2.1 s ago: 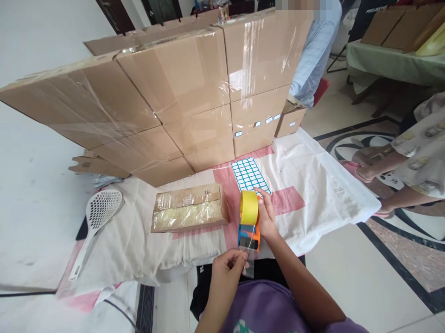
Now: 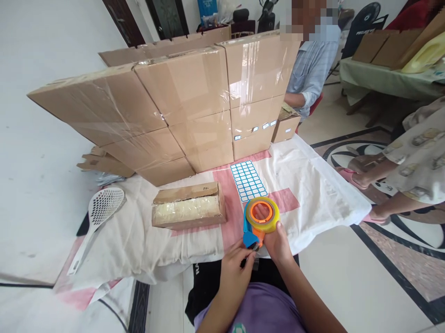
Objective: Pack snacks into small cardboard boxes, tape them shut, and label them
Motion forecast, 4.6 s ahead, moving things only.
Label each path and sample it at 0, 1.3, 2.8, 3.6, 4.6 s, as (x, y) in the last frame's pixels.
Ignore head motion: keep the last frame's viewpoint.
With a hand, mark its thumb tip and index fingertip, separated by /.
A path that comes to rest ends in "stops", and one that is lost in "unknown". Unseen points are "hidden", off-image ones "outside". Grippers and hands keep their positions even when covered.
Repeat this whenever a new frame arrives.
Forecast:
orange and blue tape dispenser with yellow roll: (259, 221) (265, 212) (262, 210) (256, 220) (255, 247)
left hand: (253, 252)/(259, 256) (247, 256)/(251, 264) (251, 242)/(250, 257) (247, 246)/(246, 260) (239, 273)/(242, 290)
right hand: (275, 218)/(263, 207) (277, 207)/(263, 204) (272, 204)/(259, 203) (267, 205)/(255, 208) (270, 232)/(254, 227)

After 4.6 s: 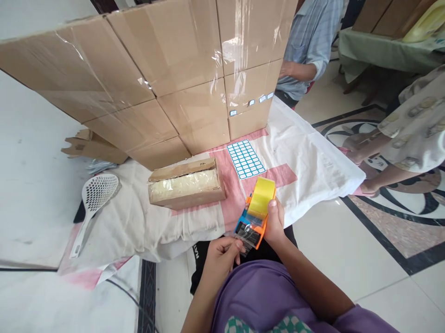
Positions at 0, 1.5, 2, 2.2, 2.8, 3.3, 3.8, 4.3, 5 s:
orange and blue tape dispenser with yellow roll: (257, 212) (280, 233) (276, 240) (277, 236) (279, 170) stops
small cardboard box with yellowish taped flap: (186, 184) (186, 184) (186, 184) (186, 184) (186, 184) (186, 184) (186, 184) (186, 184) (194, 188)
strip of clear tape: hidden (278, 265) (274, 271) (267, 266) (217, 211) (225, 215) (207, 225) (145, 188) (157, 178)
left hand: (241, 238)/(245, 254) (279, 253)/(281, 265) (271, 265)/(279, 276) (263, 260)/(271, 271) (217, 210)/(224, 214) (221, 219)/(228, 217) (210, 223)/(208, 238) (147, 219)/(145, 210) (177, 202)/(168, 192)
right hand: (271, 198)/(254, 197) (297, 209)/(275, 223) (285, 212)/(268, 233) (288, 208)/(266, 219) (281, 167)/(277, 160) (232, 216)/(227, 206) (210, 224)/(214, 228) (144, 186)/(147, 188) (160, 181)/(164, 180)

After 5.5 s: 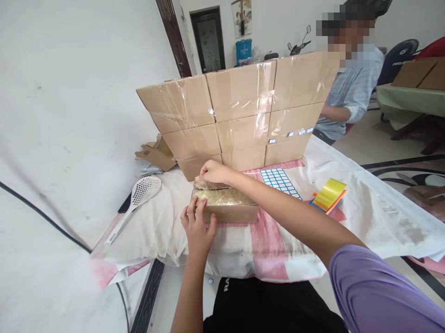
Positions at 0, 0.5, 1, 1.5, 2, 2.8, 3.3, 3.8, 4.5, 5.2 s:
small blue-edged white label: (291, 134) (291, 134) (291, 134) (291, 134) (291, 134) (291, 134) (291, 134) (292, 136) (257, 200) (256, 202)
left hand: (211, 213)/(206, 200) (211, 213)/(206, 200) (213, 211)/(201, 196) (209, 209)/(202, 194) (209, 209)/(202, 196) (197, 201)/(199, 190) (199, 200)/(199, 192) stops
right hand: (198, 181)/(202, 184) (202, 171)/(204, 177) (197, 185)/(197, 188) (204, 189)/(205, 190) (204, 188)/(203, 184) (292, 176)/(292, 174) (291, 138)/(287, 140) (288, 135)/(291, 137) (259, 197)/(257, 206) (259, 200)/(259, 211)

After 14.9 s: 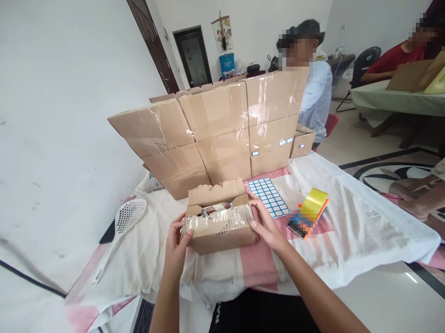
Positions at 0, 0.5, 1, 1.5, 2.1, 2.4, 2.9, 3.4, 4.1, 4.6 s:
orange and blue tape dispenser with yellow roll: (309, 212) (309, 212) (309, 214) (293, 251) (300, 238) (293, 244) (298, 270) (302, 240) (307, 207) (307, 207)
strip of clear tape: hidden hidden hidden hidden hidden hidden (290, 323) (256, 277) (233, 247) (237, 258)
left hand: (188, 229)/(188, 222) (225, 228)/(224, 213) (220, 231)/(223, 221) (278, 270)/(282, 264) (282, 283)/(284, 288) (280, 291)/(275, 286) (290, 306)/(285, 314) (258, 273)/(254, 277) (228, 244)/(228, 242) (228, 252)/(227, 250)
right hand: (249, 222)/(244, 204) (260, 217)/(255, 206) (303, 213)/(307, 210) (305, 245)/(286, 244) (321, 235)/(307, 249) (317, 229)/(302, 245) (314, 240)/(313, 261) unknown

